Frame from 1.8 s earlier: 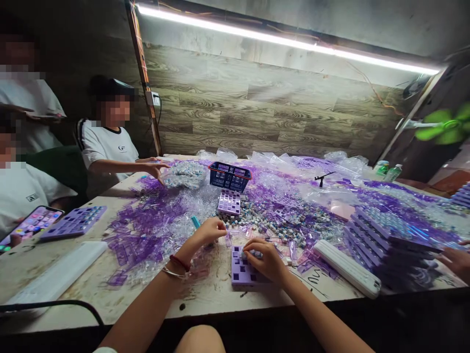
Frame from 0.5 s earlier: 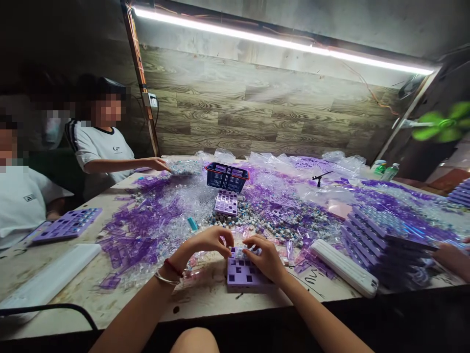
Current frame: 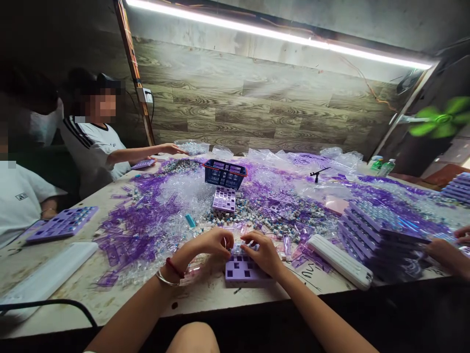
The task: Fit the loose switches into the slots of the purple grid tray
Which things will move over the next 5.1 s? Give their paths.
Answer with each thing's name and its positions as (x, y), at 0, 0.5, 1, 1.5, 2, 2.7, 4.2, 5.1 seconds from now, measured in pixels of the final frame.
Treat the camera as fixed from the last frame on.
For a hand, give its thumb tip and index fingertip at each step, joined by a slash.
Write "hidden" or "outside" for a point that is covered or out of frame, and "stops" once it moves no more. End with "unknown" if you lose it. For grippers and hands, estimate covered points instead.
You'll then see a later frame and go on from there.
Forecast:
left hand: (230, 258)/(230, 250) (230, 255)/(232, 250) (228, 252)/(232, 252) (230, 253)/(232, 247) (229, 252)/(231, 248) (228, 251)/(236, 248) (227, 250)/(229, 247) (234, 247)/(233, 241)

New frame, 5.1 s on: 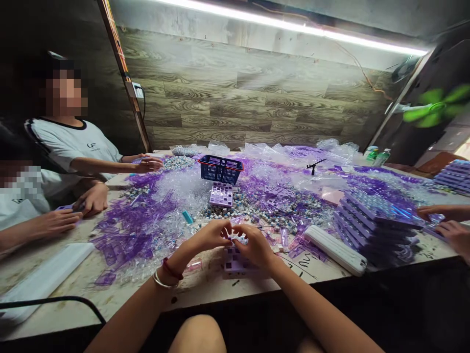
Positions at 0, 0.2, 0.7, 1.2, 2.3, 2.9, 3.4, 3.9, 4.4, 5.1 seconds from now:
left hand: (231, 242)/(230, 236) (231, 239)/(228, 237) (226, 242)/(229, 241) (226, 244)/(226, 241) (226, 244)/(226, 246) (226, 243)/(226, 244) (225, 246)/(229, 243) (226, 244)/(231, 241) (227, 246)/(231, 240) (228, 244)/(225, 245)
right hand: (236, 239)/(231, 232) (234, 238)/(228, 232) (233, 243)/(229, 241) (231, 245)/(228, 243) (233, 246)/(228, 248) (234, 245)/(229, 248) (235, 244)/(230, 245) (240, 241)/(235, 242) (235, 243)/(232, 244) (234, 244)/(229, 246)

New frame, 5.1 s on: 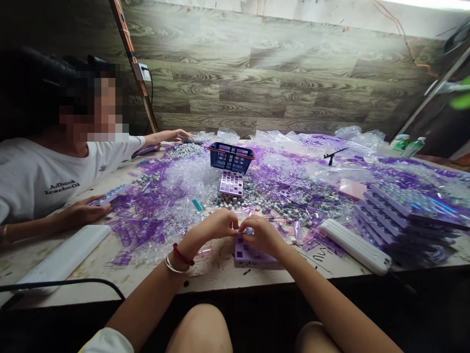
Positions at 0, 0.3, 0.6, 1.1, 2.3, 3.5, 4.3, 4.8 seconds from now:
right hand: (244, 234)/(239, 234) (245, 234)/(238, 236) (245, 234)/(237, 235) (244, 232)/(239, 234) (237, 234)/(234, 238) (246, 233)/(242, 238) (246, 230)/(242, 234) (263, 212)/(256, 211)

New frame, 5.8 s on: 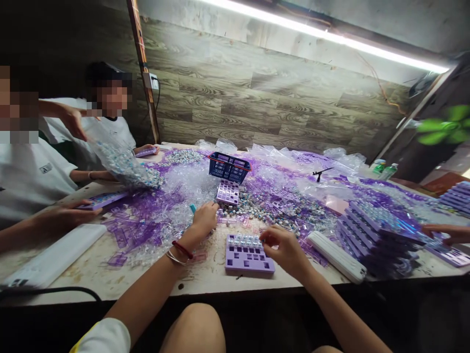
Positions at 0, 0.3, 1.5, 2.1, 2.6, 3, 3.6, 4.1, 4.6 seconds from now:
right hand: (267, 243)/(261, 242) (263, 251)/(255, 252) (262, 248)/(258, 250) (261, 244)/(257, 244) (258, 242)/(255, 241) (260, 243)/(257, 241) (261, 246)/(259, 247) (266, 248)/(262, 242) (264, 249)/(261, 247)

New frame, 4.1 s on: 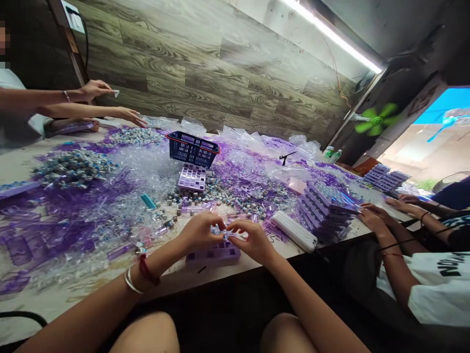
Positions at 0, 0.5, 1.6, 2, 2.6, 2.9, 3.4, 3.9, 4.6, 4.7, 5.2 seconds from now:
purple grid tray: (213, 248) (213, 248) (213, 248) (213, 248) (222, 248) (223, 248) (223, 246) (221, 241) (220, 238) (221, 238) (221, 233)
left hand: (224, 234)/(224, 232) (224, 237)/(225, 236) (226, 238)/(223, 241) (226, 239)/(222, 241) (226, 239)/(225, 239) (224, 238)/(227, 232) (226, 236)/(228, 224) (229, 236)/(232, 230) (230, 238)/(229, 239) (229, 238)/(230, 237) (231, 237)/(229, 213)
right hand: (231, 238)/(227, 232) (230, 238)/(226, 237) (231, 238)/(224, 244) (231, 236)/(222, 242) (228, 235)/(234, 229) (229, 236)/(235, 229) (229, 235)/(235, 222) (229, 237)/(233, 217) (228, 237)/(234, 219) (228, 236)/(234, 219) (229, 237)/(234, 215)

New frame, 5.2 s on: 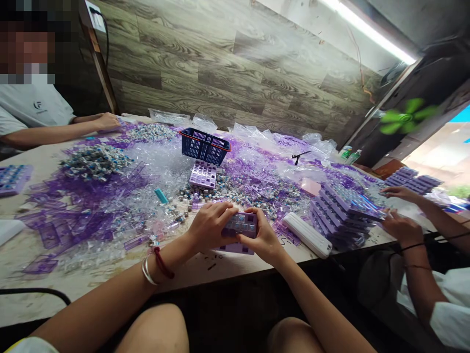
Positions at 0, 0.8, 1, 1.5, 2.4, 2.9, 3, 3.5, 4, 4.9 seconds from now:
purple grid tray: (231, 231) (231, 232) (231, 232) (226, 230) (220, 247) stops
left hand: (241, 236)/(238, 211) (239, 234)/(243, 212) (238, 234)/(243, 212) (233, 225)/(238, 209) (180, 201)/(184, 202) (186, 205)/(193, 203) (187, 206)/(193, 206) (194, 202)/(193, 200) (202, 207)/(206, 205) (175, 203)/(180, 202)
right hand: (238, 236)/(244, 214) (240, 235)/(246, 215) (240, 234)/(246, 216) (236, 230)/(244, 209) (235, 226)/(230, 219) (222, 222)/(213, 218) (215, 217)/(206, 214) (206, 215)/(198, 214) (235, 230)/(226, 225) (226, 240)/(221, 245)

